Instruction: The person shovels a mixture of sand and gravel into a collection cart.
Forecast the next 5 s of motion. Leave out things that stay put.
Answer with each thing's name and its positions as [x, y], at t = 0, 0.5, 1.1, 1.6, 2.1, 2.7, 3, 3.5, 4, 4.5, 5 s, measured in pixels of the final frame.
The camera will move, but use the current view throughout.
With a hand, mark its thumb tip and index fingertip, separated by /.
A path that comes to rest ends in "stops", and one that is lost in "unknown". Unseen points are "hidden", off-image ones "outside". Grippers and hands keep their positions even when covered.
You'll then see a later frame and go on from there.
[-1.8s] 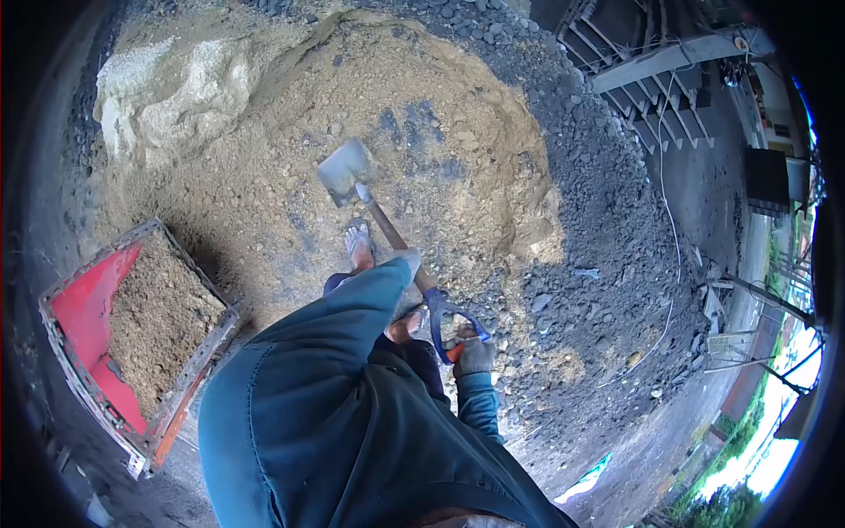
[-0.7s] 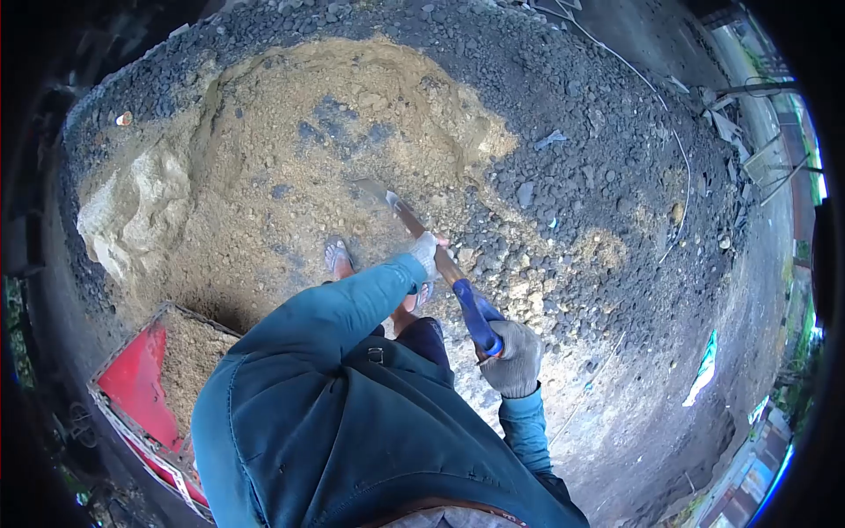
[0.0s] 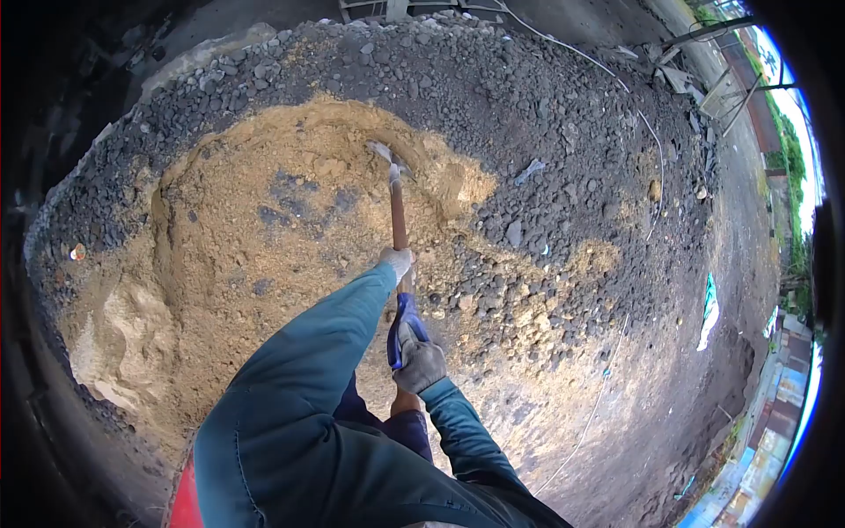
shovel with wooden shaft and blue D-handle: [399, 235] [443, 267] [427, 306] [447, 350] [433, 265] [409, 341] [359, 377] outside [356, 339] [433, 276] [379, 240]
left hand: [410, 254]/[408, 258] [457, 279]/[455, 285] [431, 306]/[432, 311] [463, 352]/[460, 357] [435, 259]/[434, 259] [426, 334]/[425, 336] [369, 373]/[373, 371] outside/[235, 526] [359, 331]/[366, 339] [436, 269]/[437, 273] [386, 235]/[389, 236]
right hand: [401, 367]/[405, 326] [434, 417]/[440, 375] [438, 448]/[439, 415] [508, 464]/[503, 461] [484, 345]/[486, 344] [538, 387]/[537, 392] [526, 329]/[526, 330] outside [514, 334]/[514, 332] [513, 354]/[512, 356] [480, 302]/[481, 300]

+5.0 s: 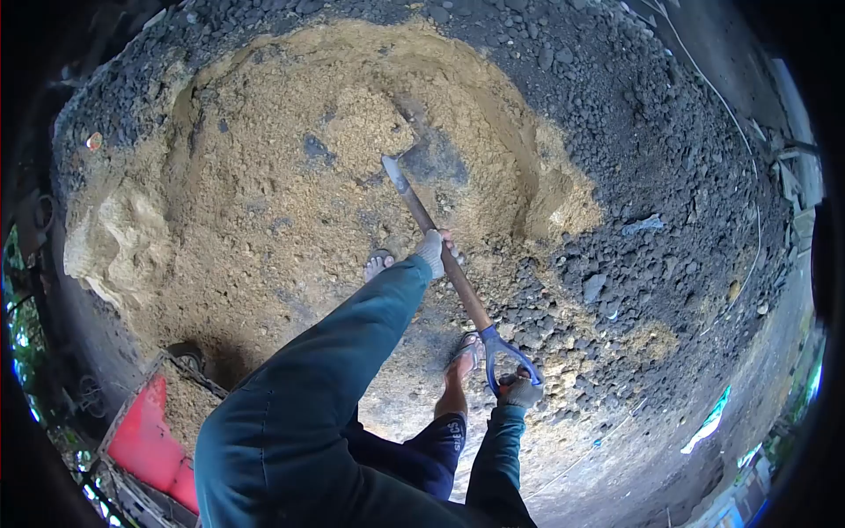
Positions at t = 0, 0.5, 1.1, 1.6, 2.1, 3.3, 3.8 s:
shovel with wooden shaft and blue D-handle: [433, 238] [266, 376] [254, 437] [569, 436] [537, 338] [487, 320] [488, 518]
left hand: [444, 232]/[447, 235] [269, 359]/[275, 363] [223, 395]/[239, 391] [581, 386]/[573, 383] [534, 361]/[530, 362] [503, 292]/[497, 296] [519, 472]/[513, 465]
right hand: [523, 369]/[525, 368] [461, 348]/[456, 347] [477, 493]/[483, 475] outside outside [363, 473]/[414, 454] outside

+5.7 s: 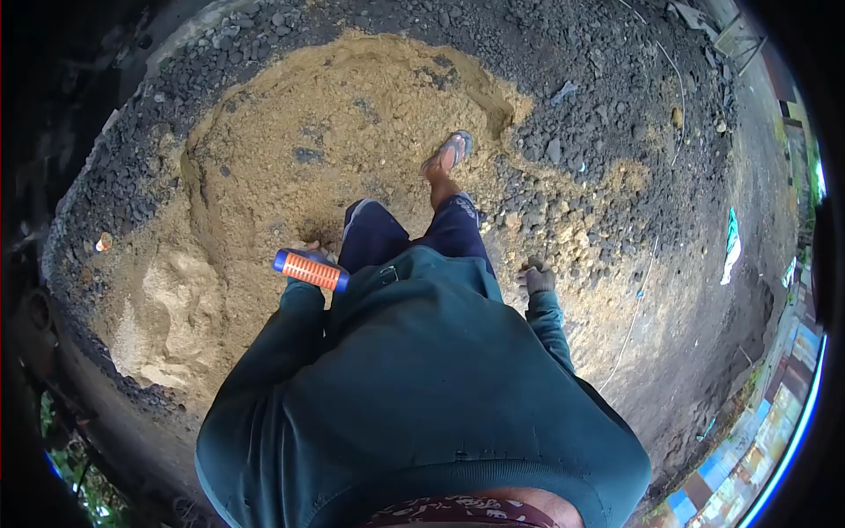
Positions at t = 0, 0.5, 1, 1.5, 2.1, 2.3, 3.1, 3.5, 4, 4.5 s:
shovel with wooden shaft and blue D-handle: [312, 264] [318, 217] [428, 233] [497, 287] [488, 213] [471, 220] [401, 313] [333, 482] [450, 240] [480, 177]
left hand: [310, 244]/[308, 256] [313, 217]/[315, 218] [402, 204]/[398, 208] [514, 298]/[512, 300] [483, 202]/[482, 203] [470, 214]/[470, 215] [401, 308]/[406, 304] [299, 466]/[306, 464] [456, 226]/[460, 231] [485, 169]/[484, 172]
right hand: [526, 267]/[524, 261] [518, 263]/[523, 248] [535, 291]/[554, 266] [543, 403]/[543, 405] [537, 286]/[539, 286] [533, 300]/[535, 302] [541, 222]/[540, 221] [379, 508]/[325, 490] [582, 245]/[585, 242] [560, 246]/[561, 247]

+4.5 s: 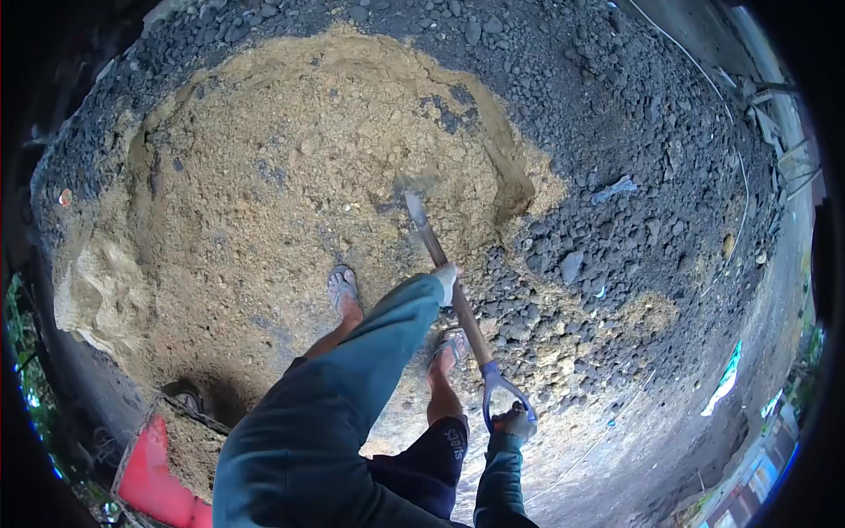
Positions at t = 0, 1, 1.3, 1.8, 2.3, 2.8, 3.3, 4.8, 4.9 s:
shovel with wooden shaft and blue D-handle: [449, 280] [186, 505] [297, 398] [431, 305] [327, 232] [193, 435] [201, 464] [381, 362] [348, 370]
left hand: [461, 270]/[458, 274] [167, 487]/[175, 481] [294, 380]/[307, 392] [451, 304]/[453, 308] [342, 221]/[342, 221] [186, 414]/[192, 420] [165, 445]/[183, 448] [410, 354]/[411, 355] [351, 359]/[355, 362]
right hand: [520, 408]/[520, 409] outside [486, 399]/[493, 394] [525, 414]/[522, 419] [444, 328]/[443, 329] [273, 393]/[274, 384] [438, 454]/[445, 449] [563, 475]/[567, 472] [567, 429]/[571, 425]

